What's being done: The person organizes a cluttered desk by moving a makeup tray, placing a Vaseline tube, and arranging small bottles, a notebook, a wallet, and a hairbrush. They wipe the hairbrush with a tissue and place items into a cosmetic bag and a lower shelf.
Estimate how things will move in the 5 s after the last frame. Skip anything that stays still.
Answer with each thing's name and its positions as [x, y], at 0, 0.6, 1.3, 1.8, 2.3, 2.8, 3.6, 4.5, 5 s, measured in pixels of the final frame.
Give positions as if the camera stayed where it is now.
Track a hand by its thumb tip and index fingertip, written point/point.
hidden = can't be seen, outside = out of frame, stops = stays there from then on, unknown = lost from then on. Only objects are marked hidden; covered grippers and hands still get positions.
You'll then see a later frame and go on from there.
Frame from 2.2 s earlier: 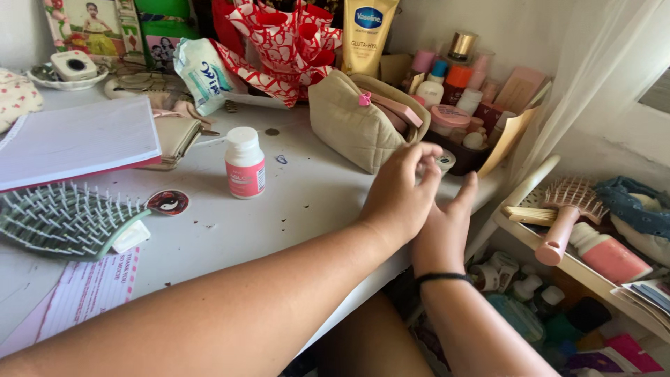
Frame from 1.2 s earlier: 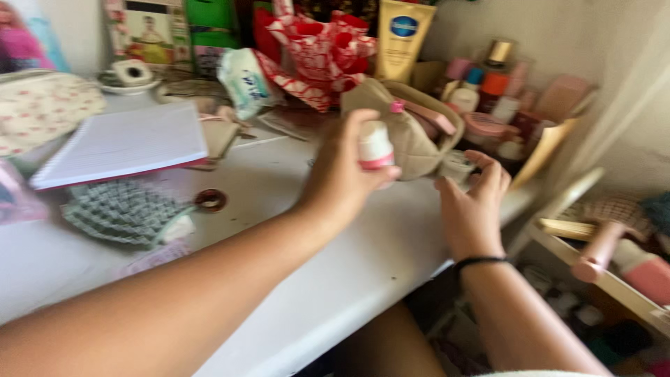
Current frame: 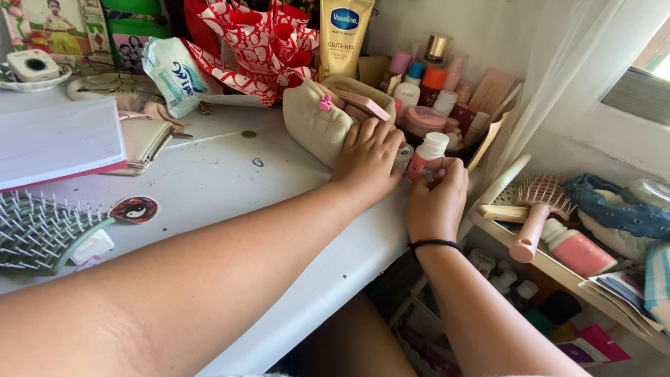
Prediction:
pink bottle with white cap: [426, 159] [426, 167] [426, 167] [430, 169] [434, 171] [424, 167] stops
pink bottle with white cap: [576, 248] [567, 227] [559, 207] [417, 181] [406, 167] [402, 145] stops
small white jar: [403, 156] [404, 159] [405, 163] [388, 179] [388, 179] [388, 180] [390, 169] stops
gold Vaseline tube: [341, 40] [341, 40] [341, 40] [341, 40] [341, 40] [341, 40] [341, 40] [340, 44] outside
left hand: [396, 169]/[397, 145] [417, 159]/[422, 126] [421, 204]/[394, 145] [386, 194]/[383, 159] [396, 195]/[383, 180] [379, 190]/[378, 154] [342, 151]/[336, 139] [344, 71]/[332, 57] outside
right hand: [419, 175]/[432, 168] [527, 195]/[520, 187] [544, 218]/[560, 181] [405, 188]/[426, 147] [402, 195]/[448, 166] [410, 194]/[439, 175] [376, 202]/[376, 185] [329, 163]/[335, 161] [325, 166]/[328, 161]

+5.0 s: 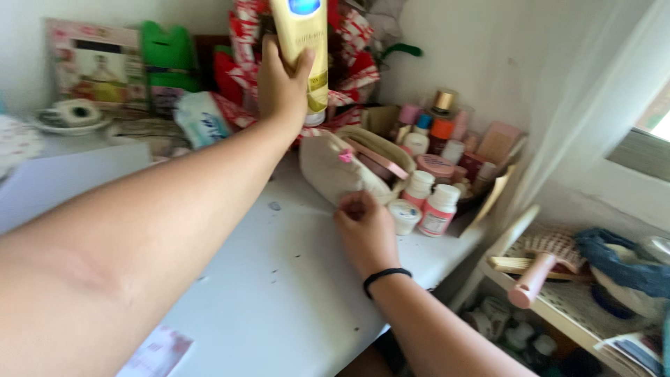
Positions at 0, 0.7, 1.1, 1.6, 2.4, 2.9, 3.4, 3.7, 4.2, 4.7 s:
pink bottle with white cap: [439, 210] [439, 210] [439, 210] [439, 210] [439, 210] [439, 210] [450, 215] [447, 214] [415, 202] [387, 211]
pink bottle with white cap: [417, 190] [417, 190] [417, 190] [417, 190] [417, 190] [417, 190] [417, 190] [417, 190] [396, 187] [370, 188]
small white jar: [403, 217] [403, 217] [403, 217] [403, 217] [403, 217] [403, 217] [416, 228] [415, 228] [382, 217] [350, 217]
gold Vaseline tube: [305, 47] [290, 134] [285, 139] stops
beige cosmetic bag: [354, 168] [354, 168] [354, 168] [361, 168] [350, 153] [348, 155] [342, 169] stops
left hand: [311, 50]/[290, 45] [297, 158]/[266, 133] [343, 203]/[318, 154] [364, 197]/[320, 163] [349, 181]/[325, 153] [353, 179]/[323, 148] [429, 237]/[409, 177] [408, 206]/[410, 178] [275, 158]/[240, 123] [246, 283]/[242, 238]
right hand: [341, 213]/[344, 208] [337, 220]/[342, 206] [350, 215]/[360, 202] [373, 212]/[373, 195] [349, 174]/[358, 164] [364, 189]/[364, 180] [437, 234]/[473, 214] [419, 230]/[461, 209] [372, 222]/[420, 189] [352, 221]/[412, 183]

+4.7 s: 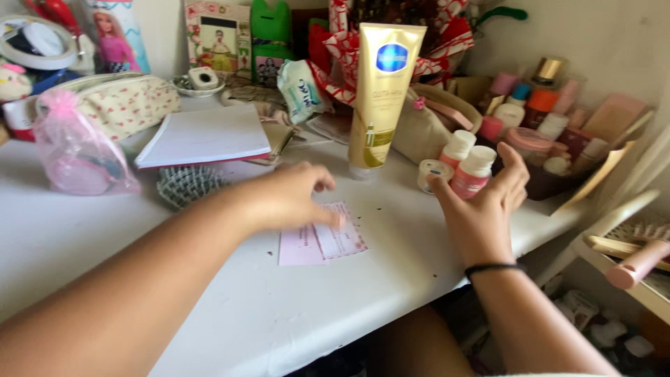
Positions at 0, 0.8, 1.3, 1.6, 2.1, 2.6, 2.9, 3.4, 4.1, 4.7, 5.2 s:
small white jar: [433, 176] [436, 182] [445, 182] [315, 188] stops
gold Vaseline tube: [382, 96] [386, 98] [541, 129] [573, 149] [515, 128] [494, 134] [506, 136] [433, 134] [362, 102] [361, 105] [408, 76]
beige cosmetic bag: [434, 124] [434, 124] [434, 124] [425, 125] [416, 116] [420, 126] [428, 123] [473, 149] [473, 149] [437, 145] [465, 153]
left hand: [337, 223]/[331, 188] [325, 190]/[329, 175] [436, 174]/[441, 154] [445, 143]/[436, 134] [435, 118]/[407, 107] [452, 141]/[413, 126] [455, 150]/[434, 127] [402, 153]/[400, 138] [370, 168]/[341, 121] [367, 158]/[340, 133] [395, 111]/[380, 104]
right hand: [434, 181]/[504, 145] [345, 170]/[365, 149] [464, 189]/[502, 178] [497, 201]/[523, 191] [465, 193]/[487, 166] [449, 201]/[469, 164] [461, 202]/[469, 170] [397, 203]/[398, 175] [380, 180]/[421, 146] [463, 167]/[475, 176] [466, 195]/[496, 177]

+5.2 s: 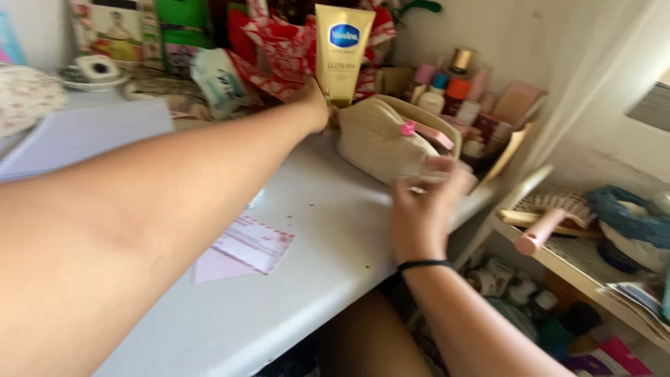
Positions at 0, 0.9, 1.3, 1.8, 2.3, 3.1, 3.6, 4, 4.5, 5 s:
pink bottle with white cap: [413, 172] [413, 172] [413, 172] [194, 168] [297, 132] [336, 117] stops
pink bottle with white cap: [400, 147] [400, 147] [400, 147] [207, 85] [247, 107] [358, 95] stops
small white jar: [247, 184] [247, 184] [247, 184] [247, 184] [247, 184] [247, 184] [247, 184] [247, 184] [301, 141] [326, 117]
gold Vaseline tube: [340, 61] [362, 55] [366, 49] stops
left hand: [333, 99]/[317, 91] [349, 116]/[348, 114] [290, 125]/[300, 112] [247, 79]/[240, 60] [276, 112]/[278, 84] [349, 105]/[356, 92] [332, 135]/[332, 131] [275, 146]/[266, 136] [295, 152]/[300, 128] [326, 122]/[326, 95]
right hand: [403, 181]/[429, 161] [345, 185]/[352, 141] [347, 189]/[356, 147] [209, 178]/[208, 143] [308, 102]/[303, 118] [342, 121]/[340, 117] [342, 124]/[343, 117] [338, 127]/[340, 117] stops

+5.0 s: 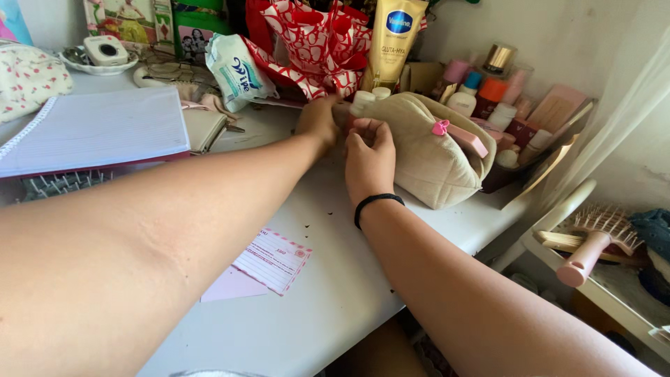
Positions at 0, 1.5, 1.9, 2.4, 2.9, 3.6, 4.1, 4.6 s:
brown paper envelope: [544, 168] [561, 165] [511, 116] [332, 34] [412, 48] [421, 61] [416, 69] [417, 74]
left hand: [340, 122]/[341, 93] [541, 202]/[553, 182] [464, 139]/[477, 113] [301, 51]/outside [389, 55]/[409, 7] [392, 50]/[402, 38] [390, 61]/[392, 59] [359, 90]/[362, 77]
right hand: [351, 135]/[355, 124] [608, 199]/[606, 191] [529, 173]/[534, 161] [372, 173]/[371, 158] [362, 193]/[366, 176] [381, 176]/[387, 158] stops

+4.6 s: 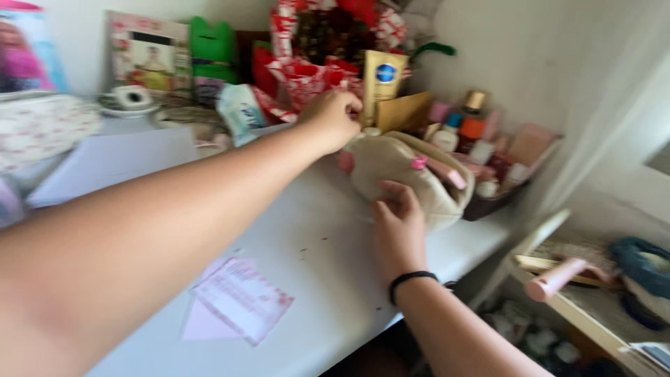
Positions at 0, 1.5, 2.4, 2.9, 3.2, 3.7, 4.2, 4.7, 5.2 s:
spiral notebook: [115, 162] [134, 233] [11, 264] [9, 279] stops
beige zip wallet: hidden hidden [210, 161] [256, 152] [291, 180] [265, 179] [255, 223] [276, 226] [295, 221]
left hand: [353, 128]/[355, 116] [68, 332]/[148, 269] [118, 354]/[95, 270] [208, 278]/[176, 194] [254, 249]/[224, 169] [251, 207]/[248, 203] [222, 273]/[212, 211] [237, 276]/[227, 260] [261, 240]/[237, 231]
right hand: [376, 204]/[380, 186] [197, 208]/[173, 220] [196, 166]/[205, 154] [285, 163]/[271, 162] [329, 190]/[300, 191] [265, 188]/[216, 195] [270, 198]/[223, 218] [290, 212]/[281, 205] [309, 211]/[305, 200]

